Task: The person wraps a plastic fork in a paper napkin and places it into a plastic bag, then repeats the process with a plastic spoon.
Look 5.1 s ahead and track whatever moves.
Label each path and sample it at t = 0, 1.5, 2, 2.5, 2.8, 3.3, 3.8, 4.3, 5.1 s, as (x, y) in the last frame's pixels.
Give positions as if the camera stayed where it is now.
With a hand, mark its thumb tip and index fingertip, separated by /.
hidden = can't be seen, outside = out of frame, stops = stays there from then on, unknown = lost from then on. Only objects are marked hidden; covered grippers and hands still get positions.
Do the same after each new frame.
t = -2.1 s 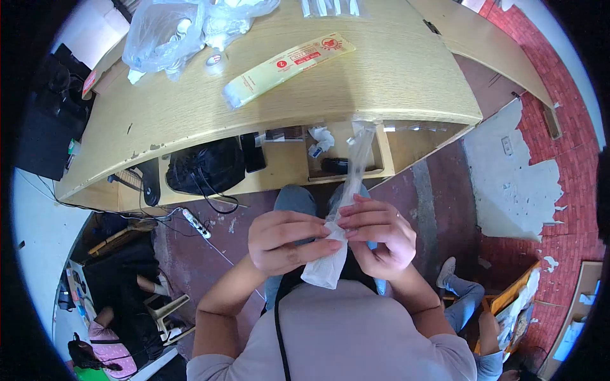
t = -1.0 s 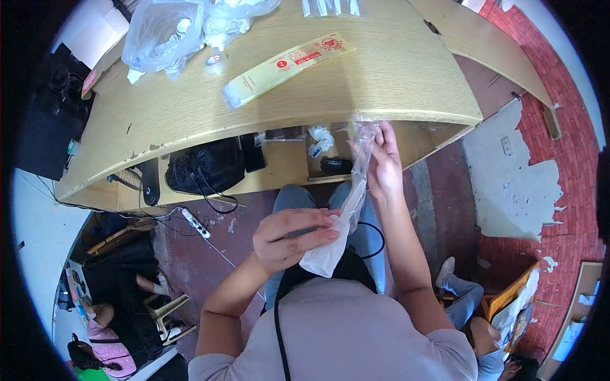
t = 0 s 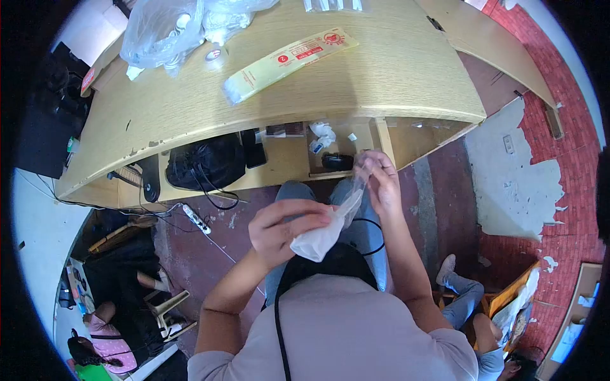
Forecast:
clear plastic sleeve bag: (355, 193) (346, 187) (339, 207) (342, 217) (339, 229) (336, 232) (344, 234) (332, 240) (327, 220)
white plastic cutlery wrapped in a napkin: (322, 234) (323, 240) (318, 223) (338, 191) (341, 194) (350, 190) (350, 198) (349, 193) (342, 192)
left hand: (322, 230)/(327, 216) (327, 238)/(331, 225) (324, 214)/(329, 198) (335, 187)/(335, 180) (344, 189)/(340, 186) (332, 190)/(337, 177) (339, 200)/(337, 191) (332, 171)/(341, 171) (345, 175)/(350, 177)
right hand: (368, 162)/(368, 151) (345, 223)/(354, 207) (334, 221)/(345, 207) (347, 198)/(355, 163) (351, 200)/(340, 158) (358, 186)/(356, 148) (355, 192)/(354, 150) (359, 181)/(360, 142) (358, 172)/(351, 152)

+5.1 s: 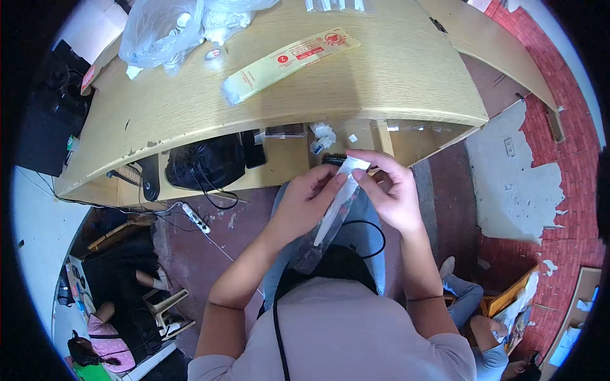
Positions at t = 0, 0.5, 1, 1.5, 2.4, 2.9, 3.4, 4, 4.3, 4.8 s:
clear plastic sleeve bag: (326, 224) (324, 223) (327, 224) (337, 208) (355, 206) (355, 213) (348, 209) (338, 201) (339, 242) (328, 225)
white plastic cutlery wrapped in a napkin: (341, 195) (335, 203) (332, 210) (333, 218) (346, 223) (346, 223) (345, 223) (344, 219) (337, 219) (328, 218)
left hand: (345, 178)/(350, 180) (343, 177)/(348, 181) (342, 176)/(347, 178) (342, 182)/(351, 181) (350, 216)/(345, 207) (349, 222)/(349, 211) (349, 222)/(350, 211) (337, 216)/(338, 202) (334, 240)/(338, 232) (324, 241)/(325, 233)
right hand: (358, 175)/(352, 155) (356, 173)/(352, 163) (355, 172)/(354, 169) (358, 178)/(359, 173) (383, 196)/(390, 189) (382, 215)/(394, 205) (369, 213)/(374, 197) (372, 221)/(372, 190) (351, 242)/(355, 229) (343, 241)/(344, 236)

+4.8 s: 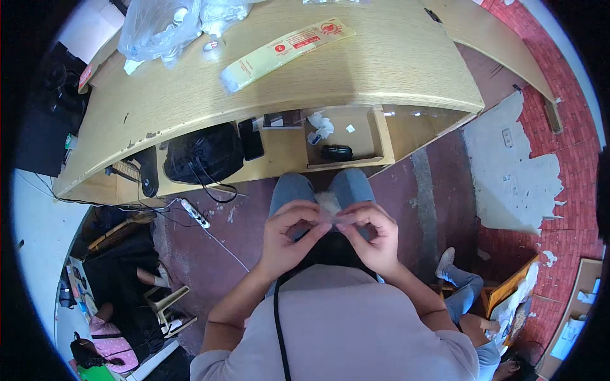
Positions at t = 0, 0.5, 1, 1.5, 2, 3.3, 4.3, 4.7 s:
clear plastic sleeve bag: (328, 210) (331, 185) (321, 184) (286, 225) (286, 194) (317, 181) (348, 220) (350, 219)
white plastic cutlery wrapped in a napkin: (328, 203) (331, 182) (324, 198) (289, 236) (300, 209) (323, 192) (344, 215) (346, 216)
left hand: (324, 226)/(326, 217) (323, 203)/(309, 184) (310, 200)/(294, 170) (281, 230)/(294, 228) (275, 179)/(287, 198) (305, 162)/(312, 138) (330, 223)/(345, 173) (332, 234)/(351, 186)
right hand: (343, 226)/(344, 220) (341, 213)/(344, 207) (342, 223)/(352, 176) (330, 214)/(315, 201) (308, 233)/(305, 209) (331, 201)/(318, 196) (361, 189)/(332, 197) (369, 177)/(333, 200)

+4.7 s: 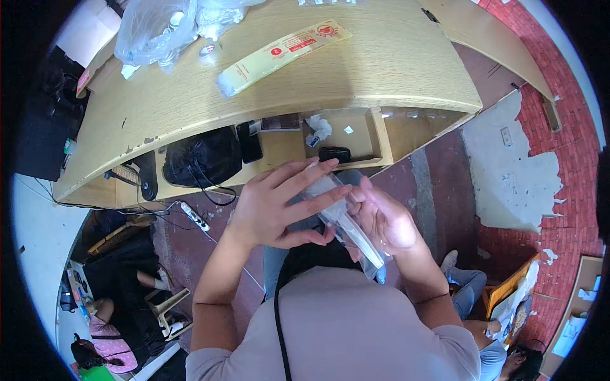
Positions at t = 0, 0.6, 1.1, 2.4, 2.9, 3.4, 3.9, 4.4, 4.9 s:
clear plastic sleeve bag: (347, 222) (343, 218) (344, 225) (333, 201) (329, 196) (325, 193) (314, 200) (267, 208) (310, 184)
white plastic cutlery wrapped in a napkin: (343, 219) (343, 218) (334, 224) (322, 202) (321, 196) (316, 193) (310, 201) (264, 210) (264, 213)
left hand: (329, 238)/(347, 190) (323, 237)/(342, 191) (322, 230)/(338, 198) (314, 211)/(328, 191) (315, 209)/(324, 169) (312, 209)/(318, 195) (289, 216)/(292, 204) (270, 212)/(271, 203) (273, 214)/(272, 203)
right hand: (366, 180)/(330, 203) (343, 210)/(327, 206) (345, 226)/(336, 201) (346, 207)/(319, 173) (354, 205)/(324, 164) (340, 198)/(318, 168) (376, 147)/(365, 147) (263, 149)/(263, 142) (256, 134)/(251, 136)

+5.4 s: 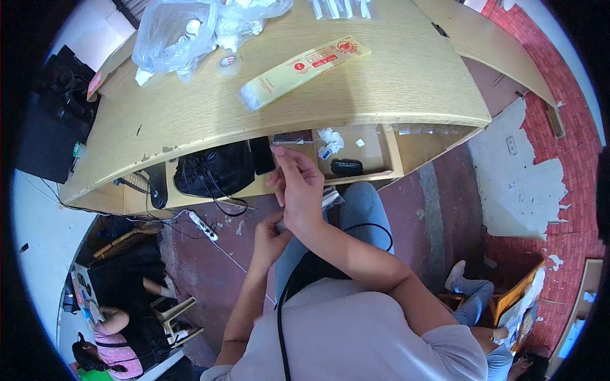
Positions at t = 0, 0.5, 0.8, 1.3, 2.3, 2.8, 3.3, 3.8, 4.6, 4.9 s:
clear plastic sleeve bag: (330, 199) (329, 192) (328, 186) (347, 184) (348, 183) (349, 182) (350, 182) (350, 183) (353, 192) (357, 193)
white plastic cutlery wrapped in a napkin: (330, 198) (328, 193) (326, 189) (345, 187) (346, 186) (347, 186) (347, 185) (347, 186) (351, 194) (354, 195)
small piece of clear tape: (271, 141) (269, 152) (342, 197) (358, 192) (350, 192) (348, 193) (347, 192) (346, 193) hidden hidden
left hand: (293, 229)/(291, 215) (294, 221)/(291, 207) (317, 211)/(317, 200) (336, 211)/(335, 199) (337, 210)/(337, 198) (337, 210)/(337, 198) (338, 209)/(339, 198) (337, 211)/(339, 200) stops
right hand: (282, 152)/(274, 151) (282, 171)/(278, 171) (352, 209)/(348, 206) (364, 198)/(364, 201) (357, 196)/(358, 200) (356, 196)/(356, 202) (354, 194)/(357, 203) (351, 195)/(358, 207) (354, 198)/(353, 207) (358, 202)/(353, 206)

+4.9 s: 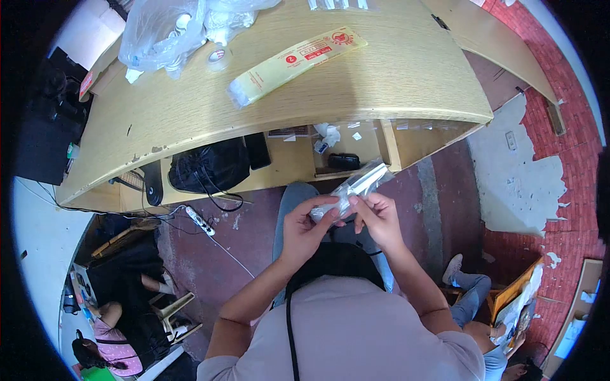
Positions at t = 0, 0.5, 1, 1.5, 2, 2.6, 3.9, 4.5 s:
clear plastic sleeve bag: (353, 190) (355, 191) (354, 192) (348, 190) (349, 195) (350, 198) (344, 207) (341, 208)
white plastic cutlery wrapped in a napkin: (349, 192) (351, 194) (349, 196) (344, 190) (346, 195) (346, 198) (339, 202) (337, 205)
left hand: (335, 212)/(337, 200) (337, 216)/(339, 203) (336, 213)/(338, 200) (328, 202)/(331, 192) (328, 204)/(332, 195) (330, 206)/(335, 197) stops
right hand: (353, 200)/(348, 204) (345, 195)/(346, 190) (354, 186)/(351, 191) (370, 205)/(374, 200) (365, 211)/(359, 204) (367, 213)/(360, 208) (360, 213)/(361, 206) (359, 212)/(358, 208)

